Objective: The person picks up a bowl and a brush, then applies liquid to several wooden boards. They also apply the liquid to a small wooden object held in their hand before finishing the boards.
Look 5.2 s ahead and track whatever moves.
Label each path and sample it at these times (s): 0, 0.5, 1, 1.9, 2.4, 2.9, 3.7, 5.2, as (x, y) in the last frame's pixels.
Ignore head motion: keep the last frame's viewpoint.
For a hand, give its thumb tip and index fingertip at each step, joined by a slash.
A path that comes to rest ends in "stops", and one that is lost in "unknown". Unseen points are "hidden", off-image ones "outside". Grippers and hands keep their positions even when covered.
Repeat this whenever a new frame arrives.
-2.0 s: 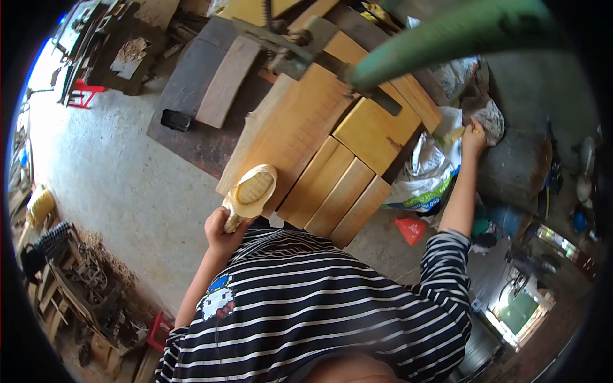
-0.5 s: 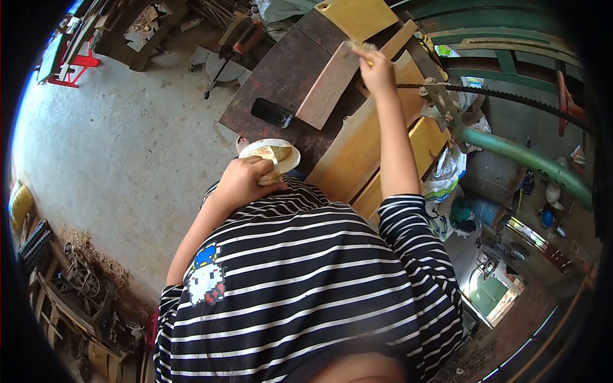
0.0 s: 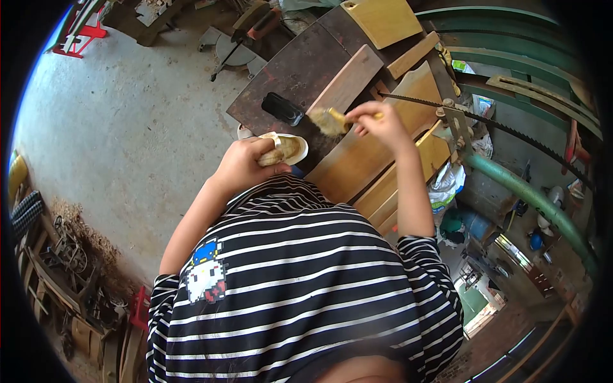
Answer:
white plastic scoop-shaped container: (283, 150) (281, 145) (281, 142) (284, 143) (283, 145) (280, 143) (281, 147) (289, 167)
yellow-handled paintbrush: (341, 120) (339, 62) (343, 46) (341, 20) (390, 12) (416, 17) (429, 42) (367, 104)
left hand: (288, 171)/(273, 155) (285, 157)/(271, 144) (284, 152)/(270, 138) (288, 153)/(275, 139) (287, 158)/(273, 146) (289, 165)/(269, 156) (294, 174)/(268, 169) (305, 187)/(289, 177)
right hand: (360, 116)/(350, 115) (361, 55)/(352, 54) (350, 42)/(340, 43) (363, 15)/(354, 13) (406, 4)/(402, 1) (429, 1)/(423, 1) (431, 35)/(435, 39) (375, 99)/(370, 97)

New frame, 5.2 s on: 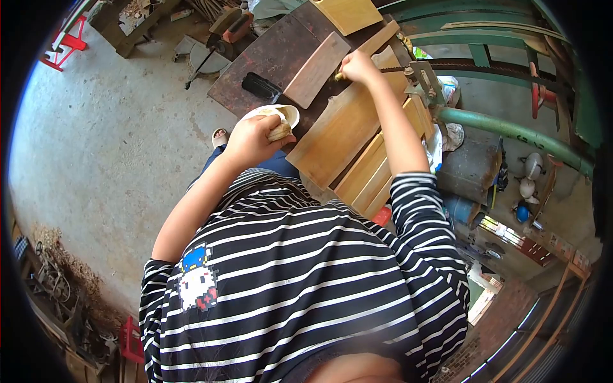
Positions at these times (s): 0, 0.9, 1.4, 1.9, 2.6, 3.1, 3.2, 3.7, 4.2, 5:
white plastic scoop-shaped container: (275, 122) (229, 131) (269, 163) (328, 187) (351, 195) (339, 195) (336, 198) (339, 198) (308, 211) (306, 221)
yellow-handled paintbrush: (340, 76) (287, 151) (360, 146) (370, 203) (388, 214) (358, 196) (347, 191) (359, 183) (340, 165) (330, 176)
left hand: (292, 140)/(275, 132) (229, 143)/(213, 145) (266, 177)/(254, 170) (325, 200)/(314, 197) (347, 214)/(339, 206) (348, 213)/(340, 200) (348, 213)/(338, 201) (349, 213)/(337, 201) (340, 218)/(328, 210) (339, 226)/(326, 218)
right hand: (347, 69)/(342, 70) (317, 152)/(312, 151) (373, 170)/(372, 167) (384, 205)/(382, 205) (396, 217)/(395, 217) (363, 198)/(362, 201) (346, 193)/(343, 194) (402, 160)/(380, 168) (366, 140)/(355, 150) (349, 157)/(340, 163)

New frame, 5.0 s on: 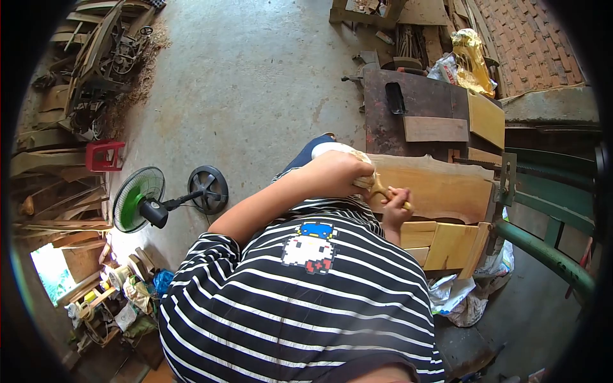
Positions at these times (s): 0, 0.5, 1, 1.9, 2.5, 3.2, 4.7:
white plastic scoop-shaped container: (347, 161) (347, 161) (344, 155) (352, 171) (284, 216) (282, 256) (406, 292)
yellow-handled paintbrush: (381, 191) (450, 192) (447, 188) (384, 247) (360, 285) (355, 317) (426, 312)
left hand: (363, 198)/(361, 180) (355, 191)/(350, 175) (344, 175)/(338, 158) (343, 185)/(345, 168) (280, 237)/(271, 226) (283, 273)/(272, 264) (399, 309)/(393, 303)
right hand: (409, 189)/(397, 190) (450, 189)/(450, 191) (461, 191)/(453, 192) (399, 263)/(390, 258) (367, 302)/(364, 296) (359, 331)/(360, 326) (420, 321)/(426, 317)

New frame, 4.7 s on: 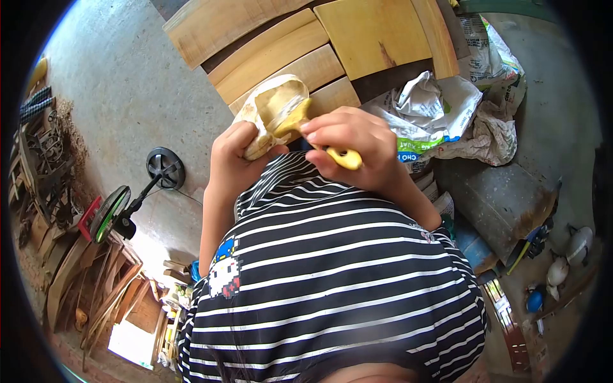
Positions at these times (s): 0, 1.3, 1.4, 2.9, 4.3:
white plastic scoop-shaped container: (272, 113) (278, 140) (277, 141) (221, 135) (219, 153)
yellow-handled paintbrush: (302, 122) (312, 42) (350, 21) (445, 26) (263, 129)
left hand: (286, 151)/(257, 145) (287, 176)/(261, 175) (286, 176)/(260, 175) (231, 154)/(218, 159) (233, 158)/(224, 164)
right hand: (307, 150)/(311, 132) (343, 24)/(333, 24) (384, 7)/(374, 7) (476, 25)/(476, 28) (280, 137)/(275, 141)

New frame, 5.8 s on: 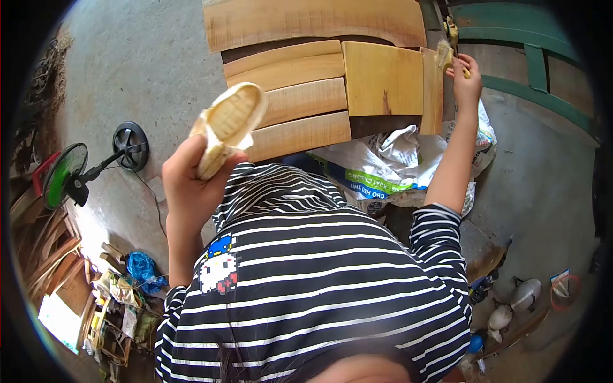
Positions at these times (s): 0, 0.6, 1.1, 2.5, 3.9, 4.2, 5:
white plastic scoop-shaped container: (229, 124) (266, 127) (262, 125) (283, 128) (266, 128) (259, 131) (268, 127)
yellow-handled paintbrush: (450, 59) (299, 17) (342, 20) (294, 12) outside outside outside
left hand: (243, 154)/(220, 155) (295, 158)/(271, 147) (288, 155)/(266, 145) (296, 152)/(276, 142) (299, 149)/(277, 140) (299, 152)/(279, 140) (308, 146)/(285, 137)
right hand: (452, 56)/(451, 56) outside/(326, 4) (349, 4)/(349, 9) outside/(316, 1) outside outside outside

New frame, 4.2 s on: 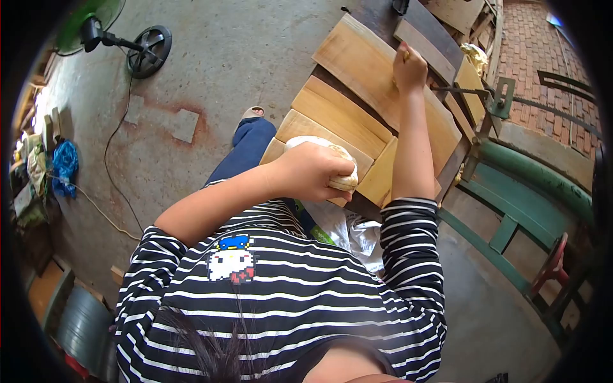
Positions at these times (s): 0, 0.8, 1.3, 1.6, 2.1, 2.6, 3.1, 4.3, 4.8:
white plastic scoop-shaped container: (329, 161) (338, 164) (353, 167) (354, 166) (362, 169) (360, 171) (359, 172) (355, 168) (351, 165)
yellow-handled paintbrush: (400, 69) (435, 123) (446, 139) (449, 171) (449, 181) (436, 171) (428, 154) (399, 121) (376, 98)
left hand: (348, 200)/(340, 180) (354, 200)/(346, 182) (357, 198)/(346, 180) (356, 196)/(345, 178) (361, 196)/(352, 182) unknown
right hand: (404, 42)/(403, 49) (467, 143)/(453, 138) (478, 156)/(464, 154) (466, 162)/(463, 165) (465, 180)/(457, 179) (453, 165)/(446, 165) (449, 148)/(444, 153) (424, 117)/(417, 122) (410, 96)/(404, 103)

